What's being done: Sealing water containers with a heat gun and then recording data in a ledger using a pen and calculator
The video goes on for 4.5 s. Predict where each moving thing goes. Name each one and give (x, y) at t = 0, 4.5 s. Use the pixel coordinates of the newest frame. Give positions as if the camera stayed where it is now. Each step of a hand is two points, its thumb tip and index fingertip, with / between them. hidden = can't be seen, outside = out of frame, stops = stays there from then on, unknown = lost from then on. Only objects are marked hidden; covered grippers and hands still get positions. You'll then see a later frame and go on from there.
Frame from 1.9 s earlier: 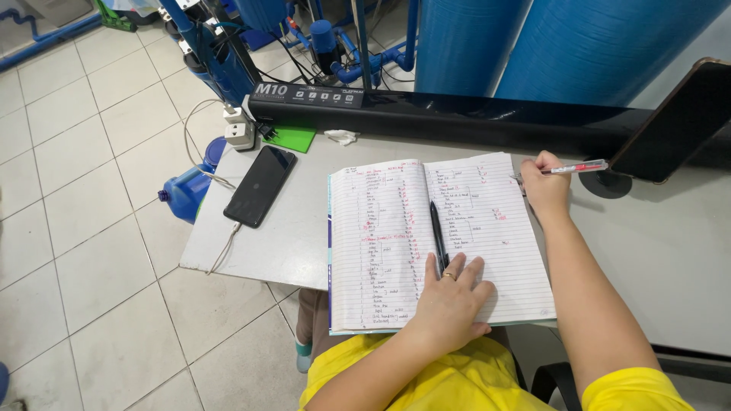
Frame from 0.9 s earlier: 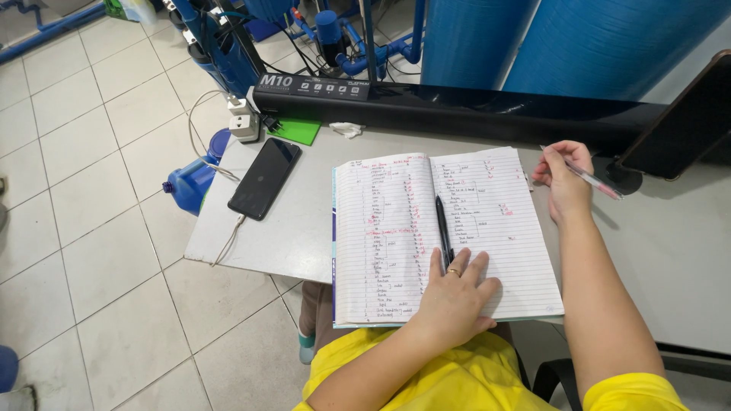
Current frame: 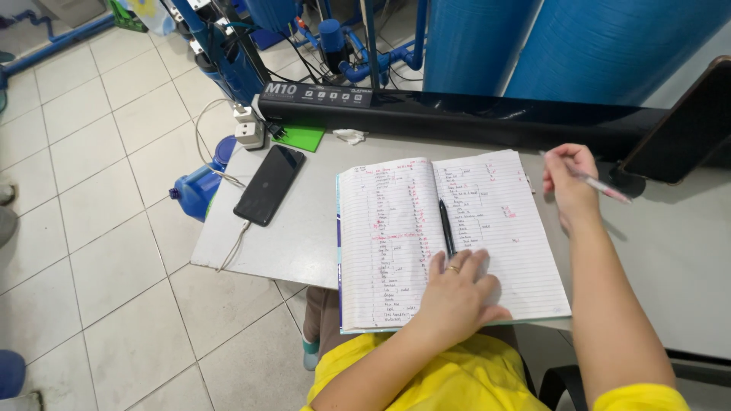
clear red pen: (586, 178) (465, 270)
black pen: (447, 231) (550, 187)
right hand: (549, 154)/(555, 155) (519, 156)/(521, 167)

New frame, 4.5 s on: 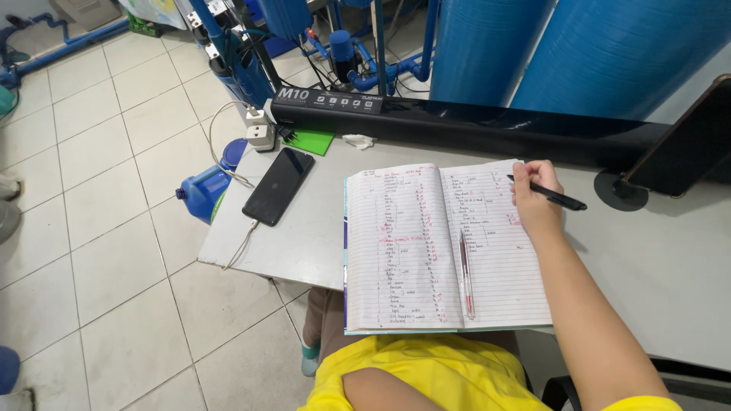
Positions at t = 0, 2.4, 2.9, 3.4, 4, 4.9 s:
right hand: (519, 163)/(521, 175) (519, 183)/(521, 195) (512, 179)/(520, 190) (520, 187)/(530, 202) (521, 188)/(530, 201) (519, 191)/(522, 202)

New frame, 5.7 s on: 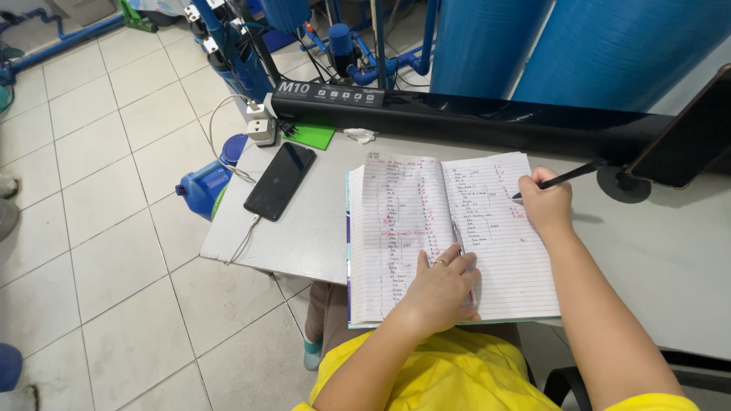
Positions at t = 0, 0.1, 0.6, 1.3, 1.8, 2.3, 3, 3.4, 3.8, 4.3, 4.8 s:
black pen: (556, 180) (554, 178) (552, 177) (550, 177) (549, 176) (562, 186) (558, 210) (573, 205) (569, 203) (563, 203) (562, 201)
right hand: (526, 183)/(529, 194) (524, 185)/(527, 195) (523, 185)/(527, 197) (522, 187)/(528, 199) (522, 186)/(529, 199) (536, 174)/(539, 182) (525, 183)/(535, 184) (532, 197)/(546, 216) (531, 198)/(542, 215) stops

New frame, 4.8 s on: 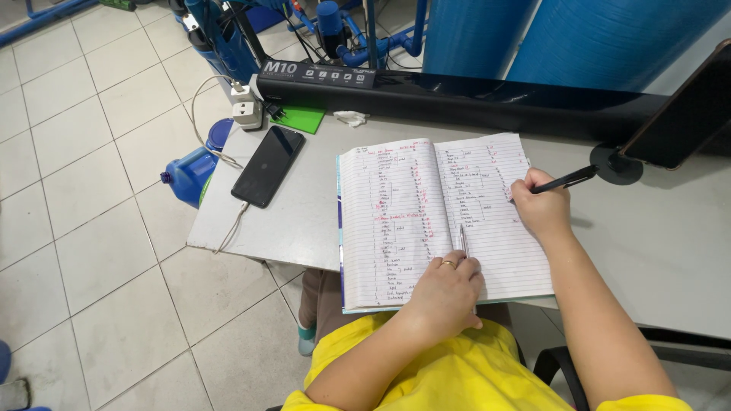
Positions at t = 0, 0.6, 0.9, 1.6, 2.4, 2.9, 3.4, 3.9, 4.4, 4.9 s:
black pen: (554, 184) (553, 184) (552, 183) (553, 189) (559, 192) (559, 191) (557, 191) (558, 189) (561, 196) (562, 196)

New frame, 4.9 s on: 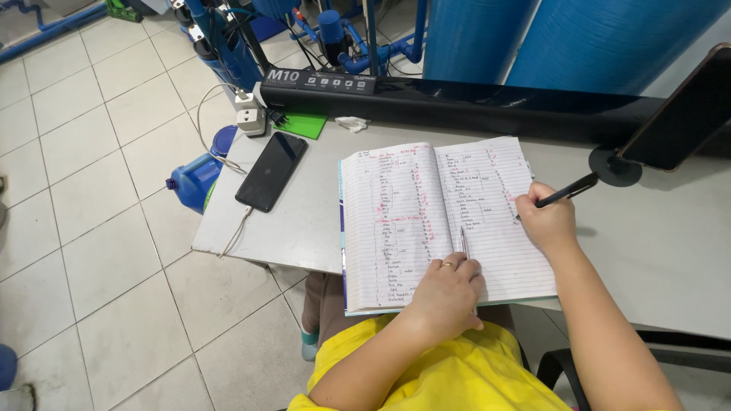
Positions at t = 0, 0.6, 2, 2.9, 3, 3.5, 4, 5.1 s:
clear red pen: (464, 244) (464, 244) (555, 180) (467, 147) (469, 145) (469, 146) (474, 140) (472, 137)
black pen: (557, 196) (566, 198) (498, 189) stops
left hand: (482, 327)/(476, 280) (486, 325)/(478, 283) (467, 195)/(466, 180) (450, 208)/(442, 180) stops
right hand: (521, 201)/(537, 215) (524, 191)/(534, 209) (514, 155)/(529, 157) (438, 147)/(443, 157) (439, 147)/(443, 157) (439, 149)/(443, 158) (434, 118)/(441, 128) (439, 142)/(443, 151)

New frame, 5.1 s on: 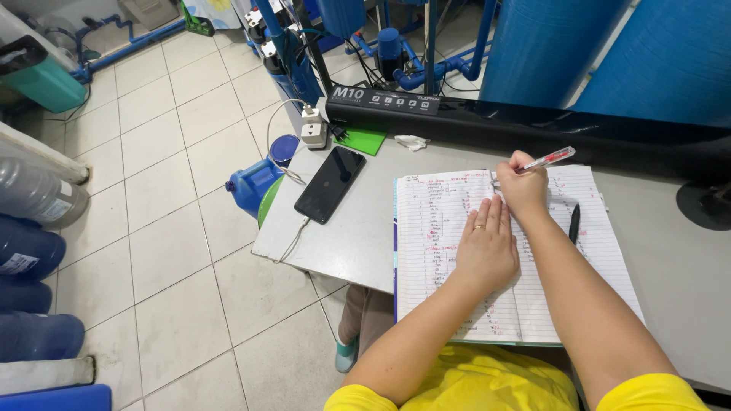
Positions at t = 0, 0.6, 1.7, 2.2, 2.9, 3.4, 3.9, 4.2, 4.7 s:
clear red pen: (537, 164) (539, 163) (547, 163) (584, 176) (575, 257) (573, 266) (569, 267) (567, 266) (561, 267)
left hand: (511, 238)/(504, 207) (510, 238)/(503, 209) (513, 245)/(506, 216) (458, 261)/(456, 228) (444, 305)/(427, 241) stops
right hand: (502, 168)/(505, 177) (503, 169)/(506, 177) (508, 168)/(513, 175) (537, 155)/(544, 174) (520, 244)/(534, 245) (517, 250)/(531, 251) (513, 251)/(527, 251) (512, 251)/(525, 251) (515, 255)/(520, 252)

